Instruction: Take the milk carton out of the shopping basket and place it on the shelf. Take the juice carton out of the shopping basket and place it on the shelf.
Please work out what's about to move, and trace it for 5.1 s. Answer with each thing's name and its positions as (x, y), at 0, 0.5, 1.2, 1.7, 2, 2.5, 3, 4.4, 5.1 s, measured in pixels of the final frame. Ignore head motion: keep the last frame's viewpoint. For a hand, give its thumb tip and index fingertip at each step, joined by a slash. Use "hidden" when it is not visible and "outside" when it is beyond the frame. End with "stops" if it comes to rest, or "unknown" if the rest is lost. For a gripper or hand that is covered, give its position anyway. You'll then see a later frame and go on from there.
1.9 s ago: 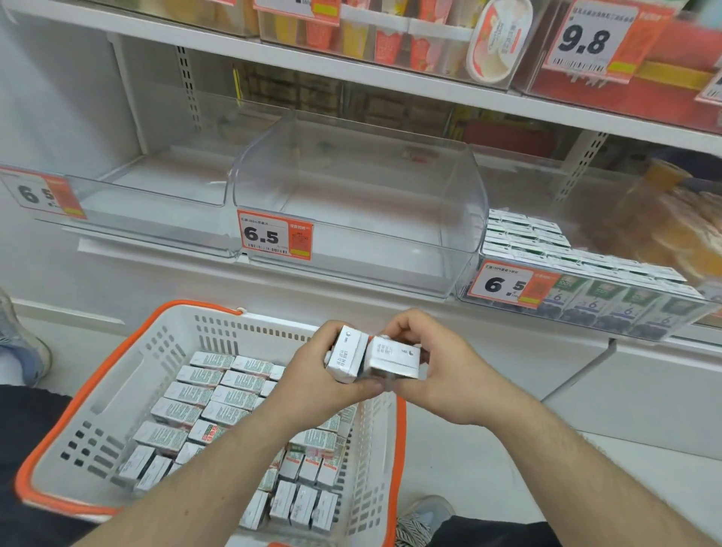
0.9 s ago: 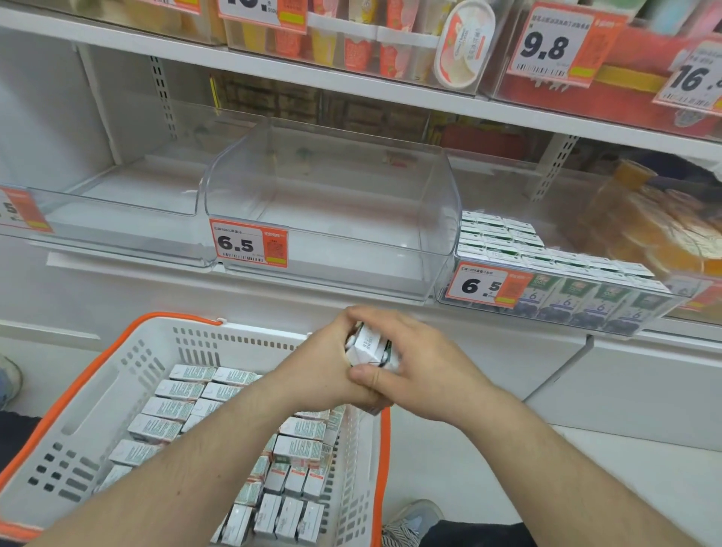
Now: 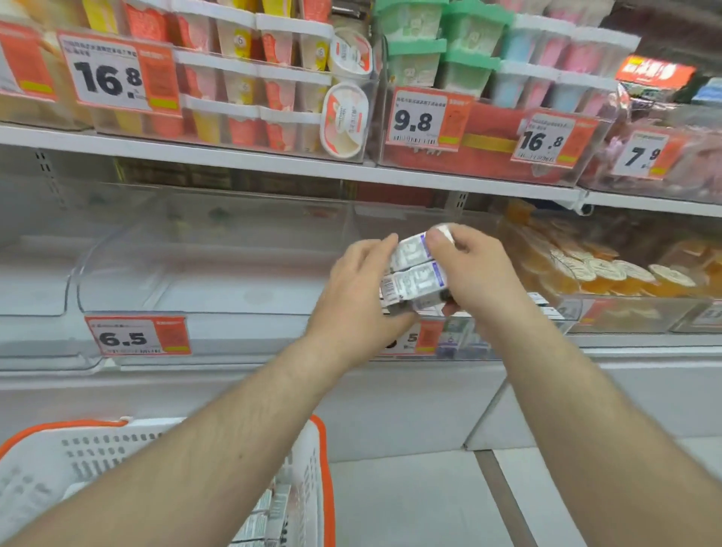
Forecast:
pair of white and purple cartons: (415, 271) (461, 269) (455, 274) (449, 279) (444, 282) hidden hidden hidden hidden
pink peach juice carton: hidden hidden hidden hidden hidden hidden hidden (149, 396) (31, 355)
pair of pink peach juice cartons: hidden hidden hidden hidden hidden hidden hidden (177, 460) (178, 374)
left hand: (417, 311)/(392, 230) (395, 296)/(376, 279) (396, 297)/(377, 280) (382, 320)/(371, 283) (305, 385)/(307, 349) (173, 519)/(173, 495) outside (140, 467)/(172, 403) (12, 359)/(125, 341)
right hand: (433, 231)/(417, 243) (454, 254)/(468, 253) (416, 257)/(455, 264) (394, 270)/(418, 262) (295, 365)/(305, 344) (211, 500)/(223, 514) outside (151, 436)/(149, 404) (180, 313)/(174, 357)

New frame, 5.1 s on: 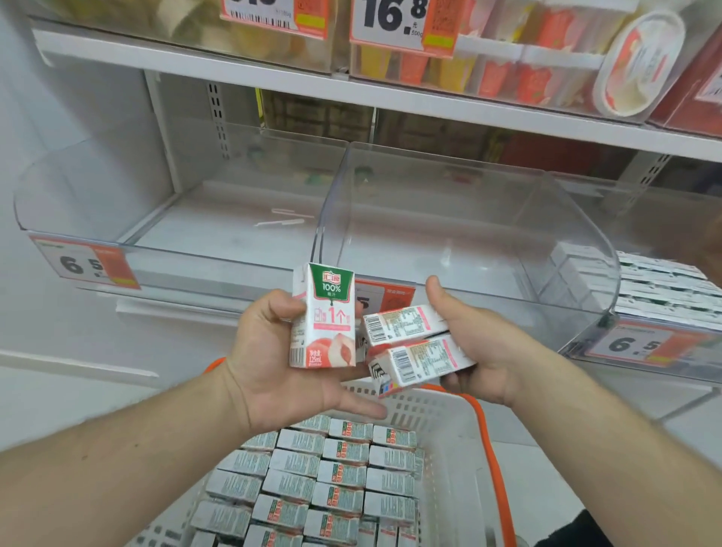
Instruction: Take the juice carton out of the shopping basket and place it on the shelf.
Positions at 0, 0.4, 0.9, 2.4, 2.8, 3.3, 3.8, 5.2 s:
pink peach juice carton: (324, 316) (313, 337) (298, 316) (35, 226) (17, 237) (15, 240) (8, 242) (119, 172)
pair of pink peach juice cartons: (415, 347) (391, 355) (377, 336) (209, 225) (191, 240) (133, 231) (92, 219) (79, 220)
left hand: (323, 319)/(392, 311) (310, 321)/(361, 338) (293, 306)/(361, 315) (28, 207)/(78, 206) (10, 216)/(55, 216) (8, 219)/(56, 219) (3, 221)/(58, 216) (37, 203)/(78, 214)
right hand: (416, 284)/(408, 329) (404, 332)/(383, 341) (379, 337)/(378, 310) (184, 239)/(207, 206) (164, 218)/(187, 211) (104, 237)/(114, 243) (98, 234)/(97, 243) (131, 204)/(156, 167)

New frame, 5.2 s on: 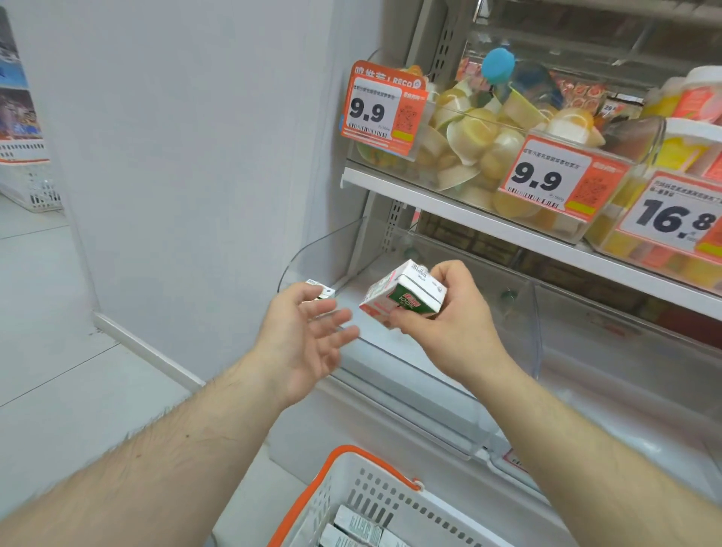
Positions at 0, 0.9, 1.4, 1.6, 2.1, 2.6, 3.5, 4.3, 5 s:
pink peach juice carton: (403, 293) (333, 319) stops
pink peach juice carton: hidden hidden outside outside hidden hidden outside (585, 541) (378, 316)
pink peach juice carton: hidden hidden outside outside hidden hidden outside (497, 486) (328, 369)
left hand: (326, 294)/(341, 306) (335, 352)/(340, 342) (446, 488)/(446, 499) (437, 544)/(435, 546) outside outside outside (531, 488)/(499, 442) (332, 330)/(340, 344)
right hand: (393, 315)/(425, 293) (343, 322)/(340, 334) (446, 466)/(440, 478) outside outside outside outside (548, 539)/(554, 481) (368, 318)/(380, 308)

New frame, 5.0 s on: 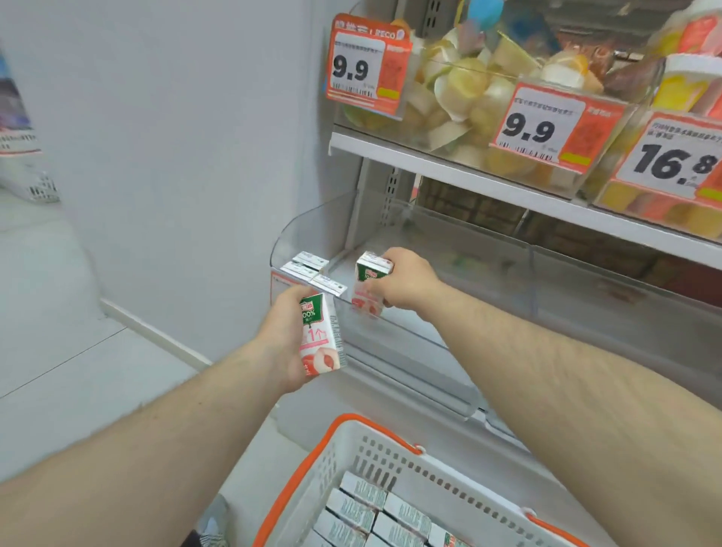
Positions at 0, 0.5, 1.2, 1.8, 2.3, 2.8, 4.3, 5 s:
pink peach juice carton: (371, 283) (338, 276) stops
pink peach juice carton: (319, 334) (328, 324) (389, 256) (359, 312) (351, 322) stops
orange juice carton: hidden hidden hidden hidden hidden hidden outside (422, 513)
left hand: (324, 297)/(332, 310) (326, 284)/(336, 296) (313, 262)/(320, 276) (345, 310)/(359, 314) (392, 489)/(386, 494) outside outside (445, 460)/(450, 496)
right hand: (362, 286)/(374, 276) (346, 248)/(332, 290) (388, 260)/(396, 249) (358, 295)/(350, 311) (411, 492)/(409, 513) outside outside outside

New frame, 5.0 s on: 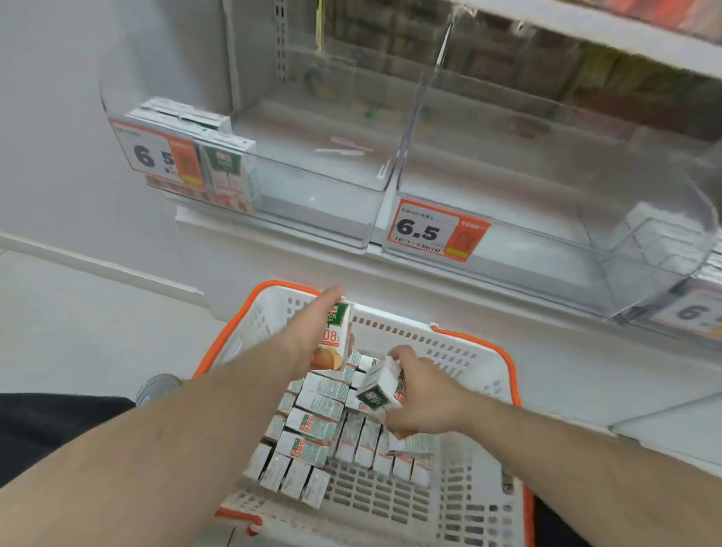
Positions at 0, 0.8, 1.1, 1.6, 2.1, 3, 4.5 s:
orange juice carton: (332, 336) (361, 284) (343, 285) (354, 275) (364, 271) (366, 268) (463, 214)
pair of green and white juice cartons: (382, 386) (465, 175) (447, 170) (459, 167) (417, 185) stops
left hand: (348, 291)/(357, 319) (459, 258)/(451, 170) (444, 246)/(424, 179) (407, 219)/(398, 165) (413, 210)/(424, 154) (417, 210)/(432, 151) (403, 215)/(396, 178)
right hand: (388, 423)/(387, 362) (438, 234)/(467, 124) (434, 213)/(451, 131) (448, 187)/(471, 154) (430, 190)/(416, 196) (418, 184)/(408, 203) (489, 225)/(466, 220)

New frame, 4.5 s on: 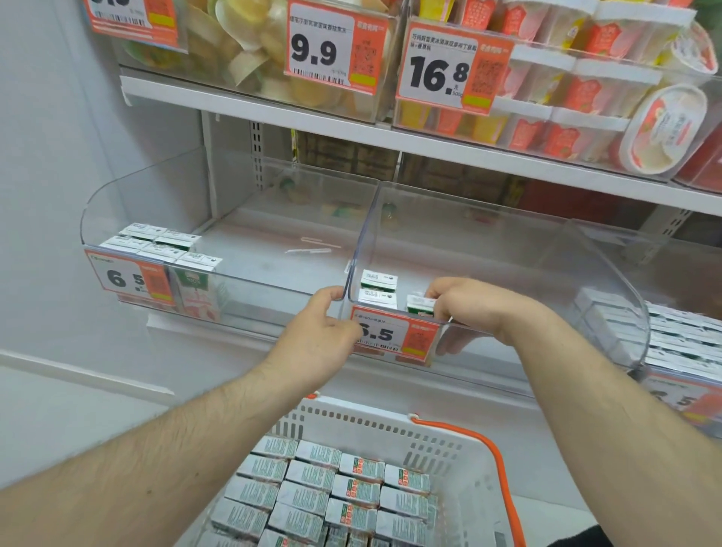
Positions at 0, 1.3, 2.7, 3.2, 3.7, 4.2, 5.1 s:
pink peach juice carton: hidden hidden (400, 373) (382, 339) (233, 222) (215, 251) (182, 241)
pink peach juice carton: hidden hidden (354, 358) (300, 343) (177, 304) (190, 306) (209, 258)
left hand: (359, 322)/(352, 285) (355, 506)/(358, 489) (368, 327)/(396, 329) (318, 335)/(334, 339) (162, 261)/(200, 274) (174, 269)/(204, 280) (182, 236)/(215, 265)
right hand: (444, 321)/(424, 316) outside/(402, 522) (390, 386)/(383, 336) (387, 360)/(397, 315) (220, 222)/(241, 206) (222, 249)/(209, 259) (197, 244)/(231, 242)

